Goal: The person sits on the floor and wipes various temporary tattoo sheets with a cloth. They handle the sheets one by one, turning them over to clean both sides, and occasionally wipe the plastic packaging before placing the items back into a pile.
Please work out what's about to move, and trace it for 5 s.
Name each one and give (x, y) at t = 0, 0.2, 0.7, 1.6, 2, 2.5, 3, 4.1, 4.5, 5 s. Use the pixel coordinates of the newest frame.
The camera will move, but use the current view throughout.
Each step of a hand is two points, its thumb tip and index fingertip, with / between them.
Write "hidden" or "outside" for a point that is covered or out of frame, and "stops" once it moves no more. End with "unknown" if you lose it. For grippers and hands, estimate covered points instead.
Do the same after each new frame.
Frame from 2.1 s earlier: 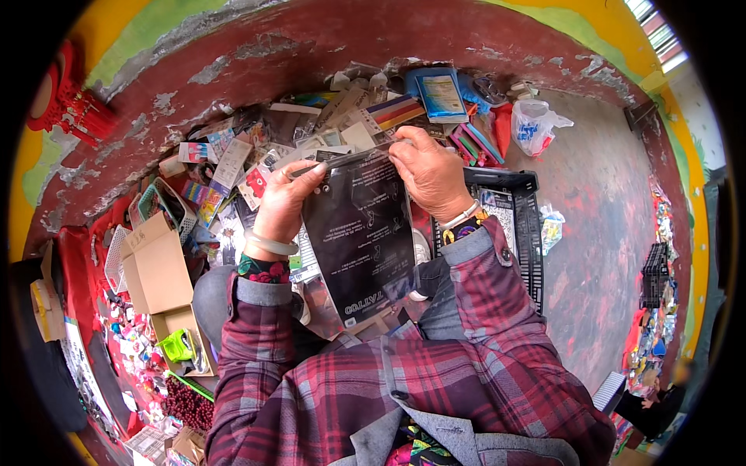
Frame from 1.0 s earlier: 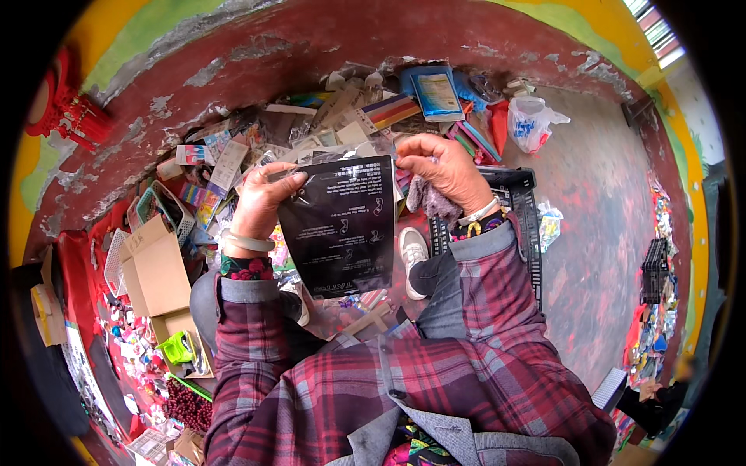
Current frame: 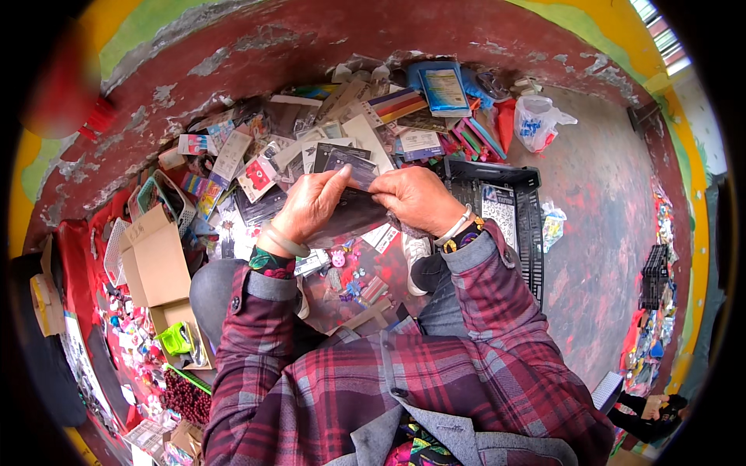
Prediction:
butterfly tattoo sheet with black backing: (352, 210) (342, 201) (359, 201) (479, 263) (564, 236) (317, 268) (302, 296) (296, 310) (295, 298) (294, 312)
clear plastic sleeve: (353, 200) (342, 199) (344, 205) (304, 284) (319, 281) hidden hidden hidden hidden hidden
mauve wiping cloth: (408, 227) (423, 212) (477, 264) (576, 305) (618, 307) (481, 292) (406, 266) (272, 290) (371, 204) (264, 306)
left hand: (345, 173)/(350, 181) (285, 142)/(300, 136) (236, 198)/(243, 175) (233, 293)/(243, 291) (248, 284)/(250, 275) (179, 301)/(203, 281) (246, 325)/(252, 310) (246, 326)/(243, 310) stops
right hand: (379, 198)/(374, 189) (397, 178)/(396, 171) (476, 214)/(472, 204) (574, 264)/(570, 266) (627, 261)/(623, 263) (457, 236)/(455, 229) (365, 237)/(366, 237) (270, 282)/(262, 270) (368, 183)/(366, 178) (274, 318)/(260, 305)

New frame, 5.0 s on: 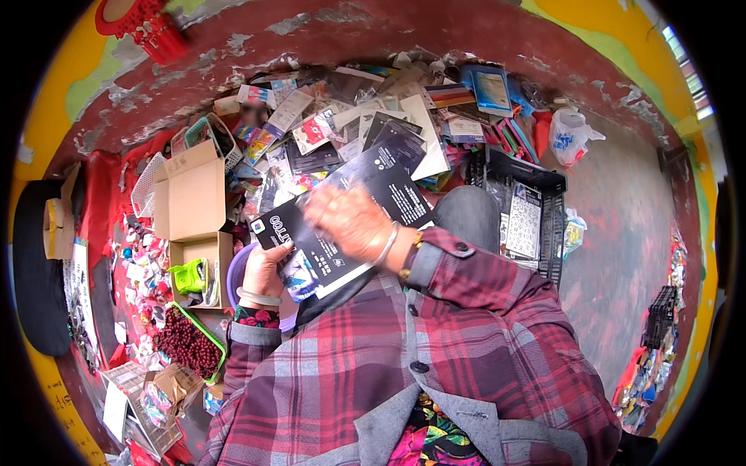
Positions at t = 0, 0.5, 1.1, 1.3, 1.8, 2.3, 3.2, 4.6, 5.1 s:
butterfly tattoo sheet with black backing: (340, 233) (327, 243) (344, 218) (339, 188) (360, 218) (347, 222) (352, 206) (349, 224) (347, 221)
mauve wiping cloth: (317, 216) (308, 203) (460, 193) (490, 204) (490, 201) (395, 195) (335, 240) (367, 183) (435, 222)
left hand: (288, 243)/(289, 227) (287, 238)/(290, 224) (287, 237)/(287, 217) (266, 231)/(263, 205) (323, 262)/(331, 250) (303, 262)/(309, 242) (306, 241)/(308, 227) (312, 245)/(313, 229) (295, 247)/(297, 228)
right hand: (322, 230)/(314, 214) (334, 214)/(313, 208) (474, 182)/(459, 180) (509, 163)/(492, 177) (508, 159)/(496, 175) (404, 179)/(398, 164) (339, 253)/(325, 225) (377, 170)/(373, 158) (410, 183)/(412, 187)

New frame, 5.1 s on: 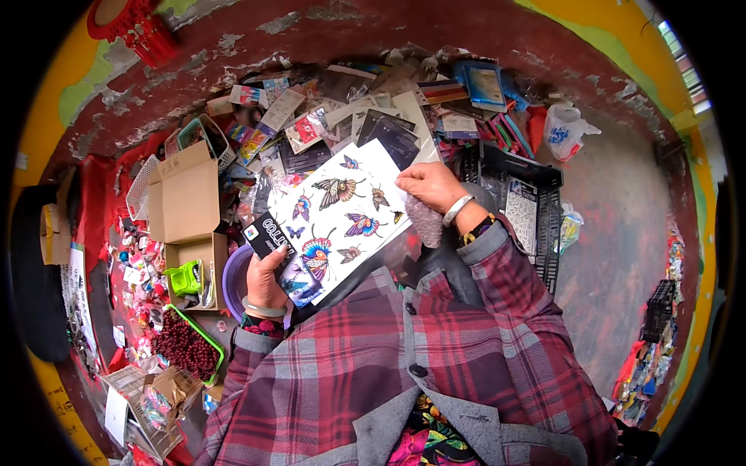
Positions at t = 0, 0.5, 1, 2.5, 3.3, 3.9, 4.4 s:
butterfly tattoo sheet with black backing: (335, 221) (331, 222) (333, 225) (328, 217) (319, 231) (335, 219) (310, 192)
mauve wiping cloth: (424, 219) (426, 221) (434, 224) (376, 210) (349, 189) (434, 149) (536, 200)
left hand: (283, 249)/(285, 230) (279, 252)/(281, 234) (280, 251)/(283, 236) (282, 253)/(282, 234) (281, 255)/(279, 236) (282, 255)/(282, 236) (259, 244)/(260, 222)
right hand: (397, 181)/(401, 184) (403, 194)/(405, 194) (412, 196)/(414, 199) (348, 244)/(328, 232) (349, 215)/(326, 200) (453, 143)/(440, 129) (550, 193)/(549, 184)

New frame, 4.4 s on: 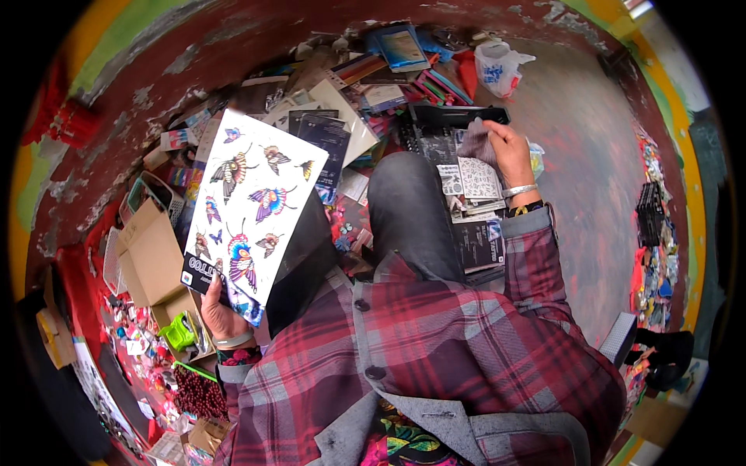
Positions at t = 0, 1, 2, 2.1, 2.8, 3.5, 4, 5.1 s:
butterfly tattoo sheet with black backing: (247, 212) (211, 201) (292, 128) (302, 127) (373, 199) (435, 159) (436, 163) (433, 151)
clear plastic sleeve: (301, 250) (301, 250) (301, 250) (301, 250) (301, 250) (257, 223) (251, 223) (127, 112)
mauve wiping cloth: (477, 142) (433, 163) hidden hidden hidden hidden hidden hidden
left hand: (217, 278)/(212, 257) (198, 271)/(201, 249) (235, 199)/(233, 174) (244, 198)/(241, 175) (277, 208)/(282, 180) (283, 163)/(270, 144) (278, 137)/(280, 135) (77, 97)/(83, 83)
right hand: (490, 131)/(485, 123) (445, 153)/(442, 146) (407, 126)/(365, 104) (436, 127)/(382, 103) (448, 193)/(433, 165) (493, 188)/(488, 167) (488, 192)/(482, 173) (488, 187)/(482, 164)

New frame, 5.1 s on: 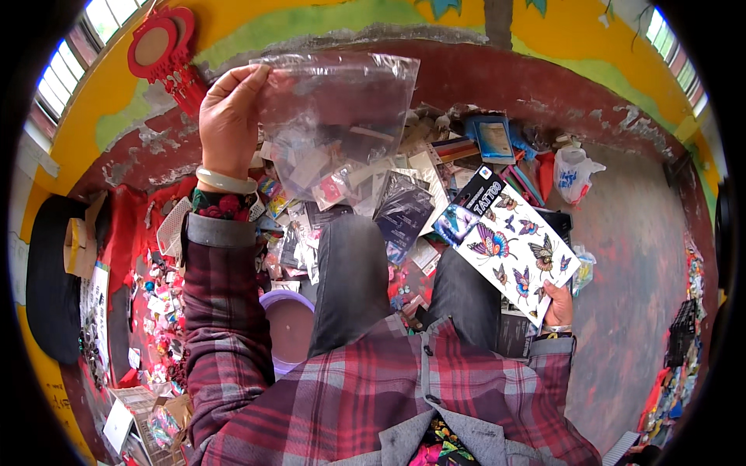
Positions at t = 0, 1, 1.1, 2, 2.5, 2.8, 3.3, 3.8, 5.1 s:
butterfly tattoo sheet with black backing: (508, 242) (509, 245) (509, 246) (509, 247) (507, 247) (505, 246) (502, 242) (414, 179) (391, 196)
clear plastic sleeve: (336, 128) (322, 134) (334, 142) (355, 252) (353, 246) (356, 247) (369, 256) (366, 257) (350, 249)
left hand: (251, 75)/(261, 68) (247, 136)/(250, 123) (264, 147)/(265, 132) (360, 301)/(356, 285) (374, 284)/(371, 267) (380, 283)/(376, 270) (401, 277)/(402, 273) (377, 313)/(380, 310) (373, 281)/(376, 267)
right hand: (545, 282)/(545, 262) (546, 282)/(545, 263) (545, 283)/(545, 263) (547, 281)/(547, 262) (546, 282)/(546, 262) (545, 279)/(544, 260) (544, 275)/(542, 253) (453, 222)/(440, 208) (418, 228)/(404, 218)

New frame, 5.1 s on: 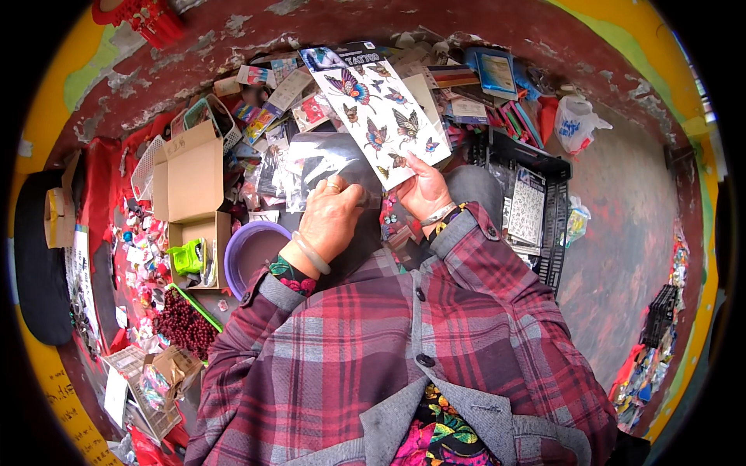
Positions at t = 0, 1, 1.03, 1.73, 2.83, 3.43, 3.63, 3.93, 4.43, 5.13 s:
butterfly tattoo sheet with black backing: (379, 114) (486, 57) (494, 53) (330, 124) stops
clear plastic sleeve: (330, 172) (343, 149) (343, 136) (353, 216) (355, 218) (356, 219) (354, 218) (350, 218) (350, 216) (340, 215)
left hand: (356, 210)/(359, 193) (288, 144)/(299, 132) (277, 138)/(289, 126) (303, 209)/(299, 200) (303, 195)/(299, 181) (310, 199)/(308, 208) (301, 199)/(298, 207) (289, 201)/(289, 213) (295, 196)/(291, 224) (284, 207)/(281, 232)
right hand: (409, 151)/(394, 139) (495, 121)/(476, 97) (504, 121)/(485, 96) (377, 155)/(363, 143) stops

